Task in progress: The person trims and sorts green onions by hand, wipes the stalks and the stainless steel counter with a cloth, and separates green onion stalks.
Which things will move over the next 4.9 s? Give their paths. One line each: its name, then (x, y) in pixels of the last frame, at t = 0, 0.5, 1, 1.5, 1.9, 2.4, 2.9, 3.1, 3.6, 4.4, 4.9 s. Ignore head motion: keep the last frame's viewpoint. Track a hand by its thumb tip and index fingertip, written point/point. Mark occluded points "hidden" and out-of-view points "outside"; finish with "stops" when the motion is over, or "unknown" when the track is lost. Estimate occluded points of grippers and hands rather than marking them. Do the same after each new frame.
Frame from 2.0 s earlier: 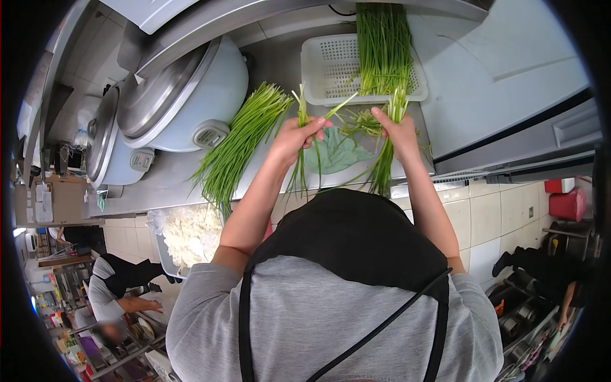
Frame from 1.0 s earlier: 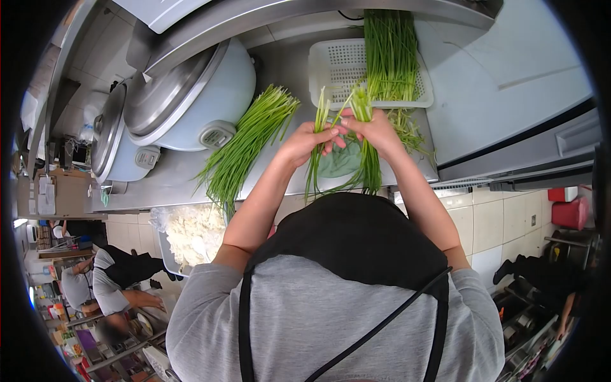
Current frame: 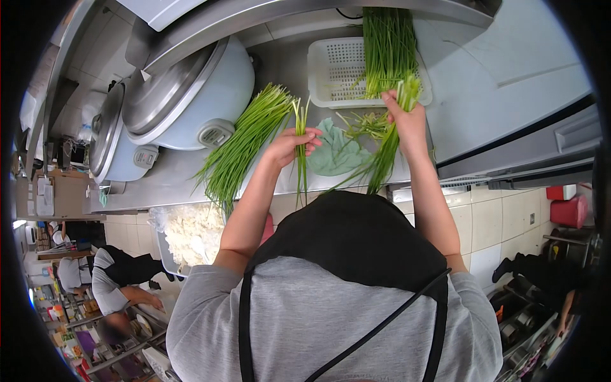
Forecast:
bunch of green onions: (393, 134) (367, 143) (382, 134) (385, 142) (392, 141) (382, 132) (374, 132) (368, 135) (385, 133) (382, 139) (396, 144)
few green onion stalks: (301, 145) (326, 145) (321, 142) (297, 135) (296, 134) (322, 137) (319, 132) (324, 132) (311, 136) (319, 140) (313, 142)
left hand: (314, 135)/(320, 134) (343, 134)/(348, 133) (333, 129)/(338, 132) (318, 121)/(320, 124) (314, 115)/(316, 117) (339, 119)/(343, 125) (339, 118)/(343, 122) (345, 121)/(348, 126) (331, 126)/(336, 134) (337, 122)/(345, 139) (329, 123)/(337, 139)
right hand: (384, 96)/(388, 96) (339, 122)/(347, 117) (373, 100)/(374, 102) (361, 115)/(367, 112) (365, 123)/(372, 118) (367, 101)/(368, 104) (364, 102)/(360, 105) (348, 114)/(351, 117) (373, 103)/(376, 103) (365, 111)/(367, 111) (372, 120)/(380, 123)

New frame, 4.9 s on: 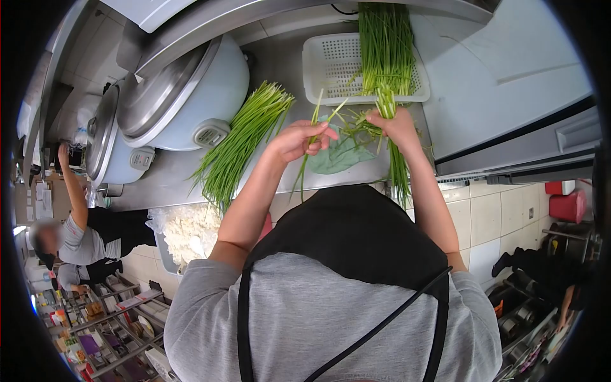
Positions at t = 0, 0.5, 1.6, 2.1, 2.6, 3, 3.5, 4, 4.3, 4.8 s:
bunch of green onions: (393, 141) (394, 139) (373, 118) (248, 101) (268, 120) (246, 85) (319, 99) (317, 121) (309, 114) (330, 118)
light green cloth: (337, 154) (337, 154) (337, 154) (337, 154) (308, 125) (293, 118) (369, 106) (377, 75) (412, 78) (360, 101)
left hand: (325, 122)/(334, 137) (338, 115)/(348, 131) (377, 116)/(374, 93) (273, 94)/(277, 96) (293, 114)/(291, 107) (279, 68)/(268, 70) (339, 91)/(331, 87) (348, 108)/(346, 103) (332, 109)/(327, 109) (349, 122)/(352, 114)
right hand: (369, 117)/(377, 120) (374, 116)/(376, 115) (364, 88)/(361, 84) (322, 105)/(323, 114) (303, 104)/(307, 103) (343, 106)/(335, 105) (355, 89)/(350, 83) (385, 56)/(369, 56) (417, 65)/(404, 61) (352, 86)/(350, 78)

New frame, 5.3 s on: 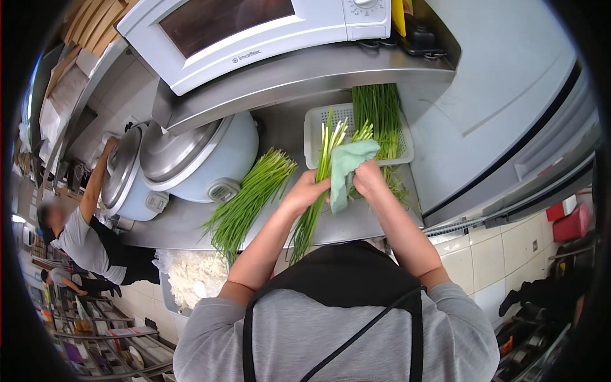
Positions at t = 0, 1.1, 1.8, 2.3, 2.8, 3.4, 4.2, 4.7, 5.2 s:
bunch of green onions: (320, 181) (284, 173) (278, 179) (290, 180) (296, 177) (303, 182) (298, 190) (285, 189) (257, 194)
light green cloth: (349, 167) (371, 157) (320, 221) (320, 221) (320, 221) (320, 221) (320, 221) (320, 221) (311, 223)
left hand: (336, 178)/(339, 183) (295, 175)/(295, 181) (291, 184)/(286, 186) (303, 185)/(296, 187) (307, 183)/(303, 183) (315, 189)/(311, 190) (309, 191)/(309, 194) (298, 189)/(297, 188) (249, 177)/(240, 167)
right hand: (344, 152)/(342, 146) (379, 146)/(372, 138) (312, 154)/(307, 149) (319, 163)/(320, 159) (386, 186)/(384, 183) (351, 158)/(352, 155) (387, 172)/(390, 163) (324, 185)/(329, 185) (309, 221)/(310, 213)

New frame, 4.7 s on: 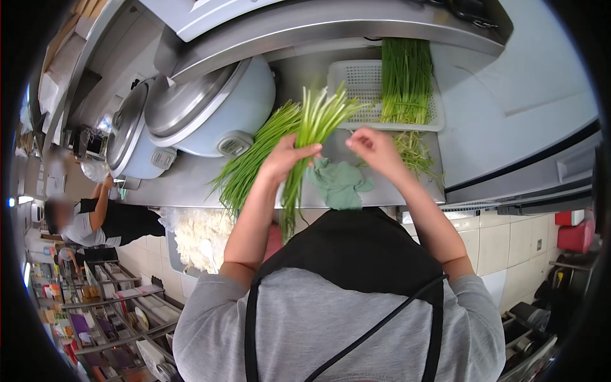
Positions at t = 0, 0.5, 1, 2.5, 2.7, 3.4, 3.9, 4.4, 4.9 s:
bunch of green onions: (305, 145) (272, 149) hidden hidden hidden hidden hidden hidden hidden
light green cloth: (339, 182) (329, 184) (343, 169) (351, 151) (315, 157) (356, 163) stops
bunch of green onions: hidden hidden hidden hidden hidden hidden (389, 93) (367, 87) (361, 89)
left hand: (320, 145)/(319, 145) (264, 130)/(254, 119) (300, 184)/(303, 181) (289, 149)/(291, 142) (290, 147)/(294, 144) (369, 91)/(367, 90) (394, 85)/(392, 84) (379, 78)/(379, 80) (375, 78)/(374, 79)
right hand: (350, 144)/(355, 144) (327, 182)/(328, 173) (355, 151)/(354, 150) (350, 141)/(341, 134) (323, 164)/(310, 159) (376, 170)/(373, 155) (407, 172)/(405, 164) (388, 97)/(385, 90) (391, 92)/(386, 87)

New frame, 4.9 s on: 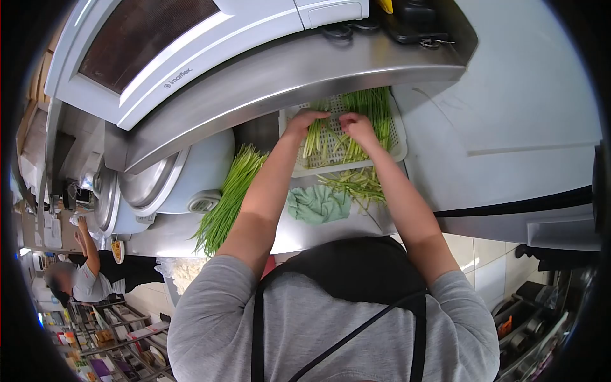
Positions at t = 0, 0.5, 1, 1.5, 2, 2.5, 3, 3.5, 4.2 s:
light green cloth: (319, 204) (319, 204) (319, 204) (319, 204) (319, 204) (319, 204) (319, 204) (319, 204) (307, 209)
bunch of green onions: (314, 128) (337, 134) (327, 130) (277, 129) (306, 155) (311, 185) (165, 228) (223, 243) (267, 229)
left hand: (326, 113)/(326, 113) (349, 139)/(348, 126) (341, 128)/(339, 128) (294, 107)/(295, 109) (310, 142)/(318, 141) (326, 207)/(317, 173) (168, 207)/(165, 199) (236, 232)/(234, 230) (277, 220)/(281, 215)
right hand: (347, 124)/(341, 118) (357, 127)/(354, 121) (356, 130)/(354, 130) (353, 128)/(350, 125) (318, 174)/(321, 144) (343, 191)/(335, 167) (346, 176)/(341, 146) (327, 200)/(333, 198) (312, 219)/(308, 213)

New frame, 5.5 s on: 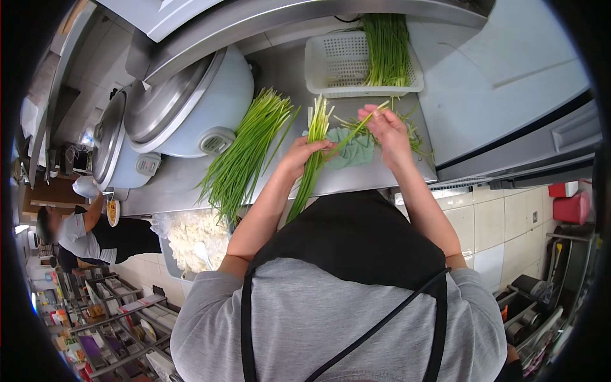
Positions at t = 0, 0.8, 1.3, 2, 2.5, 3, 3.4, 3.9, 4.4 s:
few green onion stalks: (361, 126) (353, 137) (387, 139) (379, 138) (388, 137) (360, 145) (351, 148) (359, 147) (364, 144)
left hand: (328, 141)/(332, 143) (338, 143)/(341, 139) (330, 139)/(333, 138) (334, 142)/(335, 141) (321, 136)/(320, 135) (328, 134)/(330, 134) stops
right hand: (376, 111)/(367, 111) (337, 137)/(340, 133) (369, 121)/(373, 113) (364, 112)/(366, 114) (368, 118)/(377, 117) (355, 117)/(351, 126) (339, 128)/(337, 125) (344, 127)/(348, 127) (358, 117)/(355, 117)

